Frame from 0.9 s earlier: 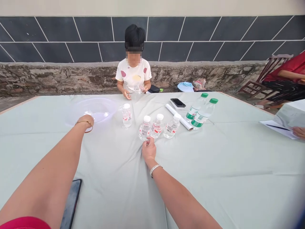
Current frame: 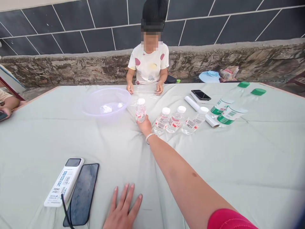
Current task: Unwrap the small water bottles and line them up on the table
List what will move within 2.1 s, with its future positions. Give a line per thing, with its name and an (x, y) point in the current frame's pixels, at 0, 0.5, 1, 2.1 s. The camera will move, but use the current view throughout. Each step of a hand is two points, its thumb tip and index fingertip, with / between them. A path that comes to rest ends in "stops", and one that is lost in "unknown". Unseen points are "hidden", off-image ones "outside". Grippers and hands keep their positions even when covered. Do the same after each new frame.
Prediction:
small plastic-wrapped water bottle: (141, 111) (154, 211) outside outside
white utility knife: outside outside outside (186, 206)
left hand: (140, 225)/(141, 195) (138, 215)/(135, 189) outside/(145, 224) outside/(153, 218)
right hand: (137, 121)/(142, 117) (147, 204)/(151, 183) outside (186, 199)/(178, 193)

